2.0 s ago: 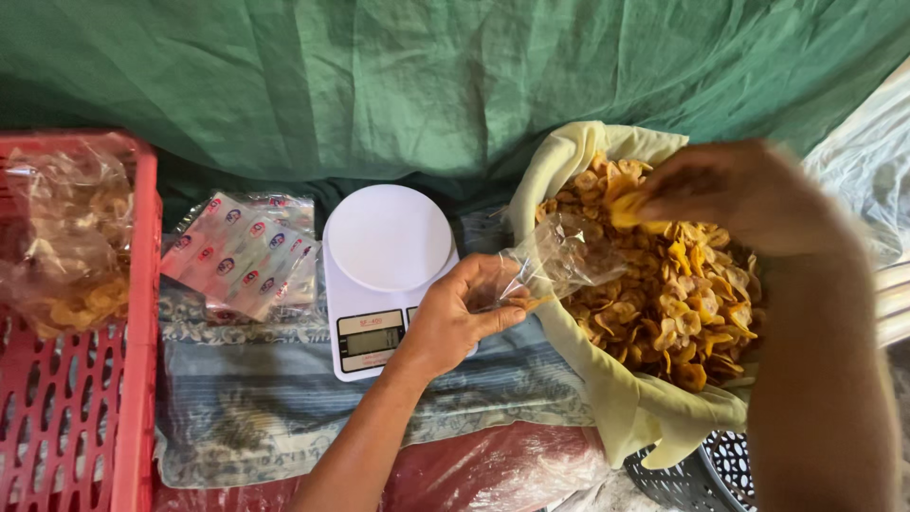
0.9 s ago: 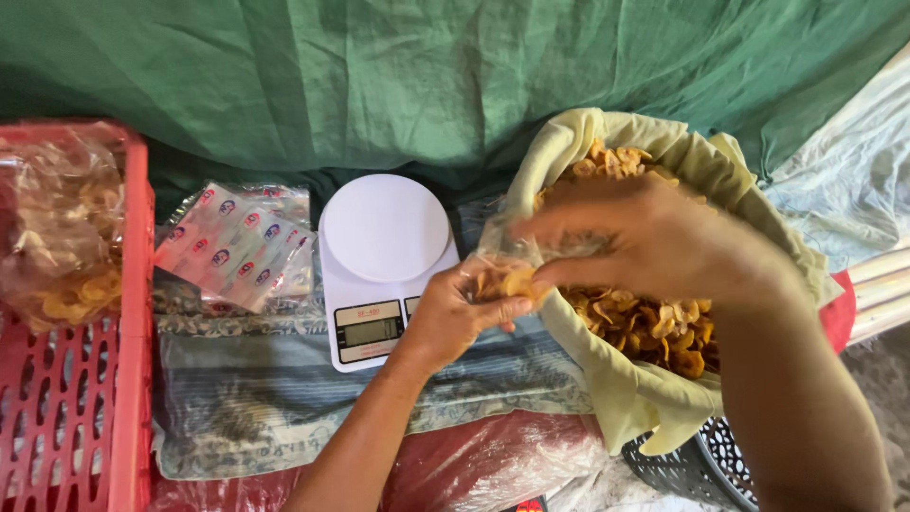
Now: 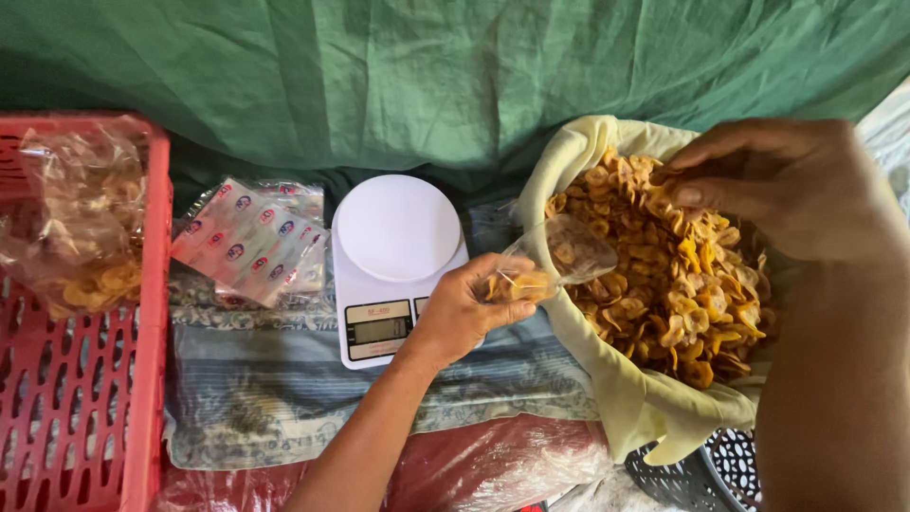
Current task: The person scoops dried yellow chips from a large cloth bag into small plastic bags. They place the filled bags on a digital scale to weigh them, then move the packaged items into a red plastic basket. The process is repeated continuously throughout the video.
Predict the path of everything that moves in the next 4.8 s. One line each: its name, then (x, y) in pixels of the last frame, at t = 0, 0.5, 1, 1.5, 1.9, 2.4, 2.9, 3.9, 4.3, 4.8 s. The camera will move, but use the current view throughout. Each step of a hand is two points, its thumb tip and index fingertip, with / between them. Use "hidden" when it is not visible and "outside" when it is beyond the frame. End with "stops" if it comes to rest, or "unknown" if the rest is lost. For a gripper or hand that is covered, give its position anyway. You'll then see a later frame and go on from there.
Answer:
clear plastic bag of chips: (543, 266) (521, 258) (526, 254) (526, 268) (536, 264) (541, 261) (534, 263) (520, 236) (424, 206) (382, 226)
pinch of yellow chips: hidden hidden (594, 231) (566, 240) (523, 253) hidden hidden hidden hidden hidden
left hand: (531, 313)/(530, 270) (529, 304)/(522, 259) (529, 299)/(520, 258) (537, 310)/(533, 261) (536, 309)/(531, 245) (542, 316)/(538, 260) (538, 315)/(532, 262) (476, 246)/(461, 208) (339, 233)/(313, 202) (316, 241)/(308, 212)
right hand: (676, 193)/(664, 169) (613, 187)/(604, 173) (586, 255)/(575, 229) (576, 255)/(552, 221) (570, 255)/(559, 233) (604, 300)/(592, 266) (627, 273)/(619, 260) (564, 238)/(556, 217) (459, 190)/(456, 177) (434, 219)/(426, 185)

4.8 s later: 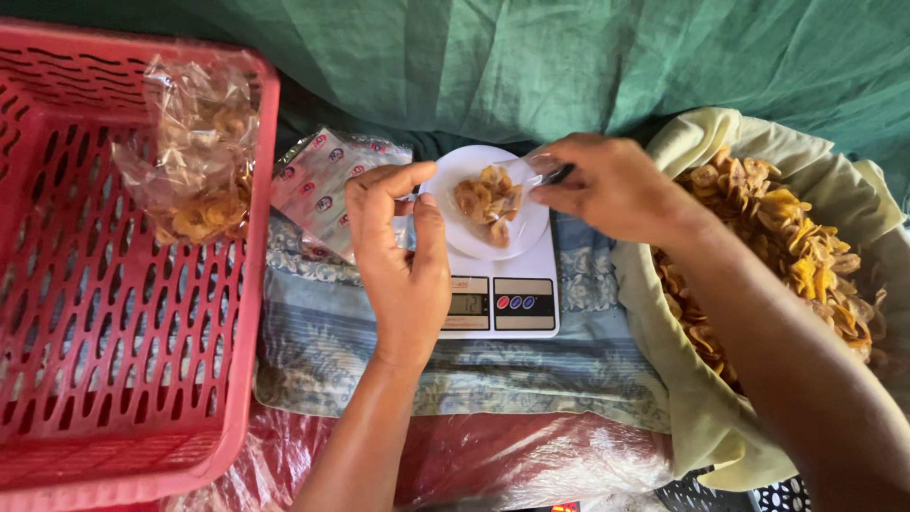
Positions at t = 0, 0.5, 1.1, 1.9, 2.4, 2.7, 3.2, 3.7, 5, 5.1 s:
yellow chip: hidden hidden hidden hidden hidden (708, 240) (589, 125) hidden hidden hidden
left hand: (427, 202)/(429, 171) (427, 206)/(431, 176) (447, 213)/(450, 182) (466, 210)/(472, 193) (468, 211)/(475, 191) (469, 211)/(475, 191) (465, 213)/(471, 194) (468, 213)/(476, 194) stops
right hand: (535, 198)/(531, 161) (670, 142)/(671, 122) (717, 226)/(705, 227) (696, 271)/(692, 261) (680, 278)/(668, 242) (714, 234)/(709, 221) (600, 118)/(598, 108) (578, 152)/(553, 146) (674, 210)/(675, 196) (685, 206)/(687, 192)

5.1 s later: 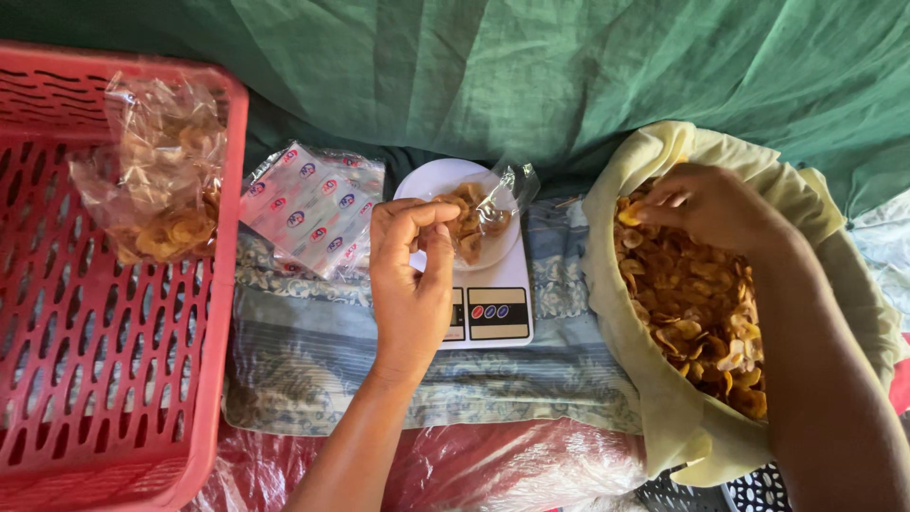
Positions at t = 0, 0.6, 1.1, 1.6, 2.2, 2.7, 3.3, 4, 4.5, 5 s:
yellow chip: (630, 215) (524, 188) hidden hidden hidden hidden hidden hidden hidden hidden
yellow chip: hidden hidden hidden hidden hidden (663, 237) (539, 178) hidden hidden hidden
right hand: (647, 214)/(649, 201) (535, 182)/(530, 174) (627, 152)/(632, 140) (610, 200)/(609, 188) (669, 245)/(646, 233) (678, 236)/(675, 219) (548, 172)/(540, 160) (742, 116)/(724, 123) (725, 136)/(698, 150) (652, 191)/(649, 178)

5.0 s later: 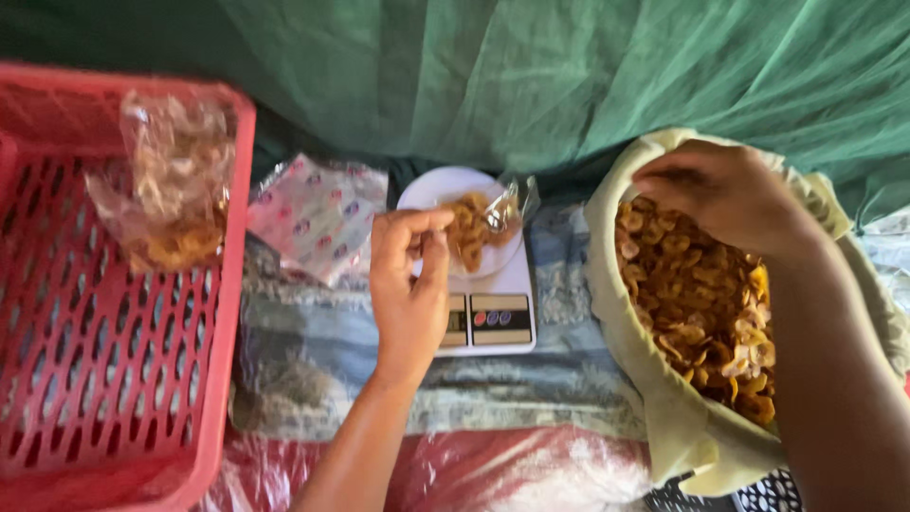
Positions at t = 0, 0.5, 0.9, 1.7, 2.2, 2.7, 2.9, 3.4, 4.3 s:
clear plastic bag of chips: (482, 223) (482, 223) (482, 223) (482, 223) (482, 223) (474, 224) (525, 156) (494, 260) (528, 227)
left hand: (438, 235)/(446, 218) (436, 233)/(443, 215) (434, 232)/(441, 216) (435, 229)/(440, 213) (442, 233)/(449, 219) (428, 229)/(434, 211) (448, 236)/(389, 179) (529, 297)/(518, 230) (520, 280)/(495, 214)
right hand: (650, 192)/(647, 179) (530, 203)/(512, 182) (523, 207)/(519, 191) (630, 169)/(636, 163) (650, 209)/(649, 197) (506, 185)/(504, 191) (527, 184)/(524, 174) (541, 263)/(524, 226) (557, 230)/(547, 212)

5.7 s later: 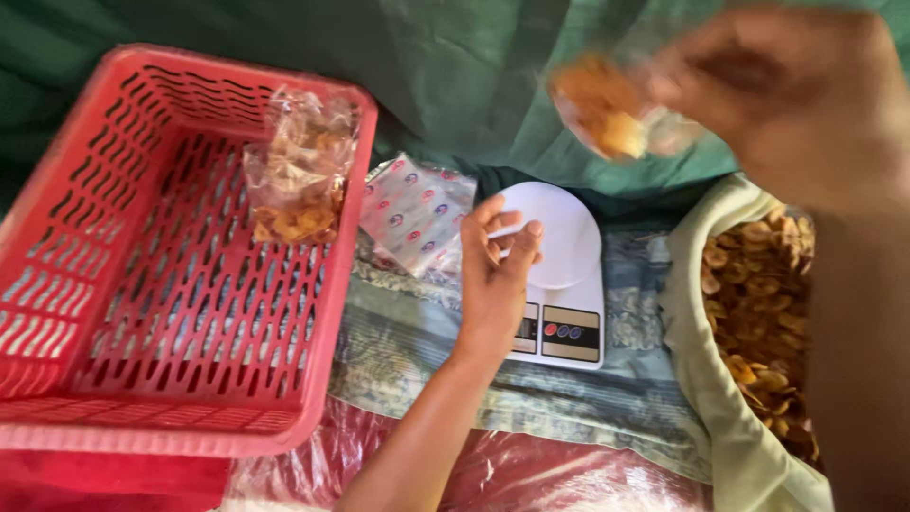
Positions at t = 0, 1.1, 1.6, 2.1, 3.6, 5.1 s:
clear plastic bag of chips: (611, 110) (274, 207) stops
small clear plastic bag: hidden hidden hidden hidden (570, 221) (610, 293)
left hand: (534, 230)/(502, 204) (508, 237)/(508, 219) (455, 241)/(434, 207) (433, 221)/(426, 219) (532, 230)/(540, 227) (616, 296)/(592, 296)
right hand: (649, 86)/(648, 84) (288, 187)/(280, 176) (489, 208)/(484, 197) (475, 257)/(459, 238) (620, 186)/(618, 207) (663, 235)/(692, 230)

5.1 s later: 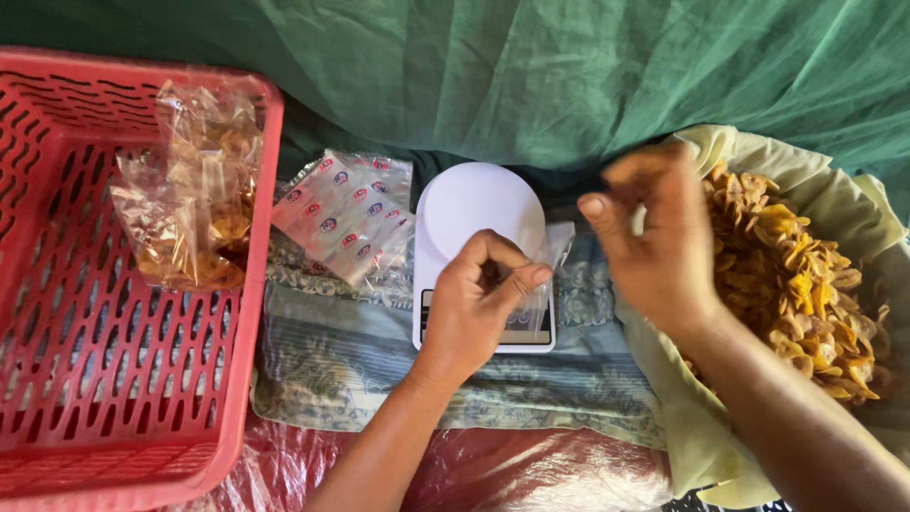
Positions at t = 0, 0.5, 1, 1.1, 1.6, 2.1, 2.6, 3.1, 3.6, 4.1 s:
small clear plastic bag: (540, 270) (528, 255) (545, 252) (540, 250) (603, 282) (596, 253) (581, 257) (594, 280) (603, 284) (595, 270)
yellow chip: hidden hidden hidden hidden hidden hidden hidden (722, 205) (599, 312) (613, 293)
left hand: (546, 272)/(523, 275) (546, 280)/(509, 282) (522, 276)/(510, 288) (517, 277)/(498, 289) (627, 309)/(575, 213) (612, 298)/(596, 261) (612, 319)/(597, 270) (606, 334)/(611, 270) (612, 332)/(608, 284) (545, 258)/(558, 262)
right hand: (583, 202)/(613, 193) (560, 264)/(563, 248) (585, 242)/(593, 220) (588, 255)/(594, 208) (620, 250)/(602, 223) (717, 209)/(707, 202) (654, 255)/(658, 246) (755, 206)/(741, 190) (626, 313)/(608, 307) (634, 282)/(618, 264)

